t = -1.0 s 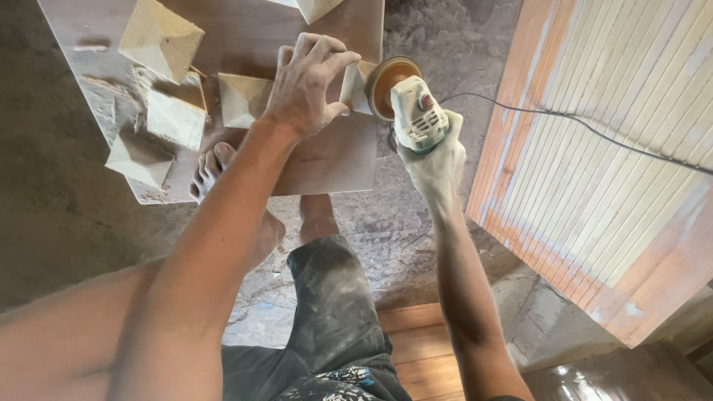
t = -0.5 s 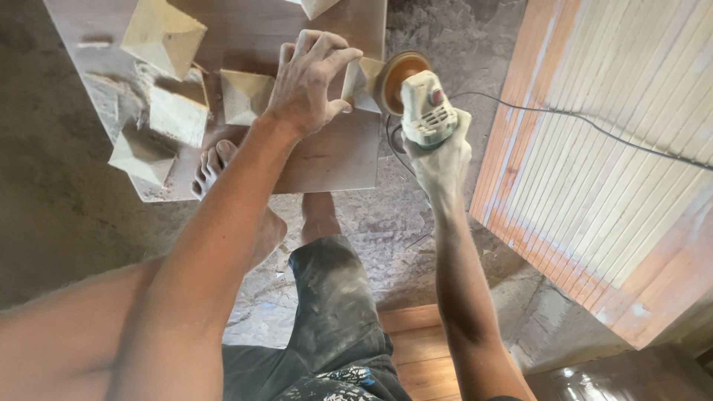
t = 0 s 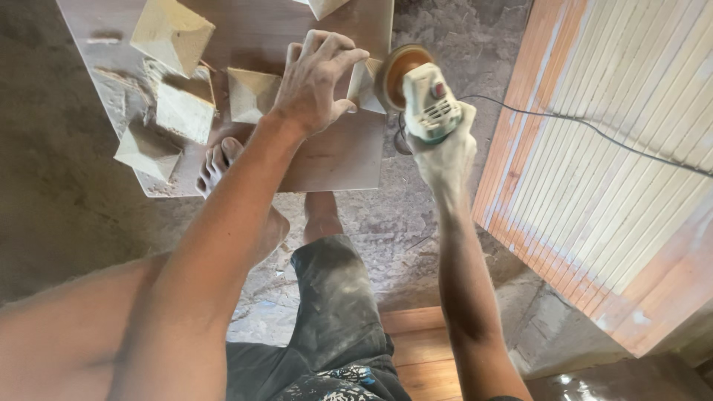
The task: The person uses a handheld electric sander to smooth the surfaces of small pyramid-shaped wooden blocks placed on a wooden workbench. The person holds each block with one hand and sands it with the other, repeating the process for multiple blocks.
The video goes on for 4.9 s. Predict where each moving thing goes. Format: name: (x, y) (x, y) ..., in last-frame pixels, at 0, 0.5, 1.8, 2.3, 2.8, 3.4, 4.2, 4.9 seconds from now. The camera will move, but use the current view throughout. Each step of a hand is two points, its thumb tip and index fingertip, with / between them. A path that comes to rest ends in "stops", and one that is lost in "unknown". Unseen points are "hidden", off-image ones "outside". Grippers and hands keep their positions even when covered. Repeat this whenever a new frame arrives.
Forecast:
handheld electric sander: (426, 99) (422, 105) (452, 112) (435, 116) (448, 125) (421, 108) (413, 119) (409, 119)
small wooden pyramid block: (369, 86) (366, 87) (361, 77) (370, 92) (368, 101) (364, 97) stops
left hand: (350, 111)/(362, 54) (352, 111)/(363, 55) (366, 115)/(331, 57) (364, 129)/(344, 71) (349, 126)/(363, 69) stops
right hand: (414, 127)/(449, 107) (414, 133)/(449, 111) (430, 135)/(467, 122) (416, 140)/(454, 124) (430, 146)/(465, 133) (409, 135)/(444, 117) (403, 144)/(439, 122) (399, 144)/(438, 121)

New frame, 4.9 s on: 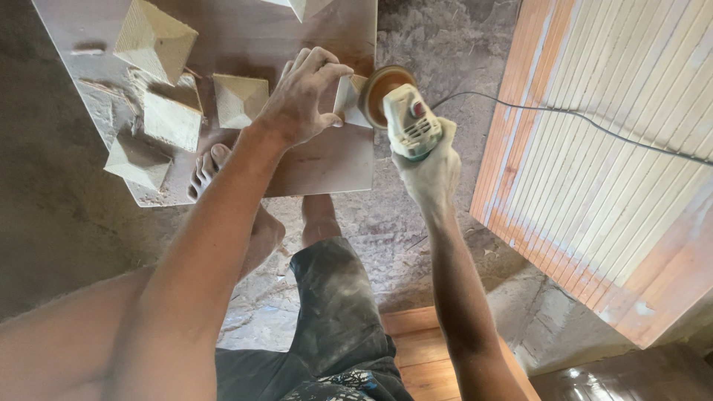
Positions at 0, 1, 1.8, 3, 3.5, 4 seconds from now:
handheld electric sander: (405, 117) (415, 111) (430, 113) (424, 104) (417, 106) (419, 108)
right hand: (396, 143)/(434, 118) (400, 136)/(437, 120) (413, 139)/(448, 123) (411, 131)/(445, 112) (410, 134)/(443, 111) (404, 134)/(442, 112)

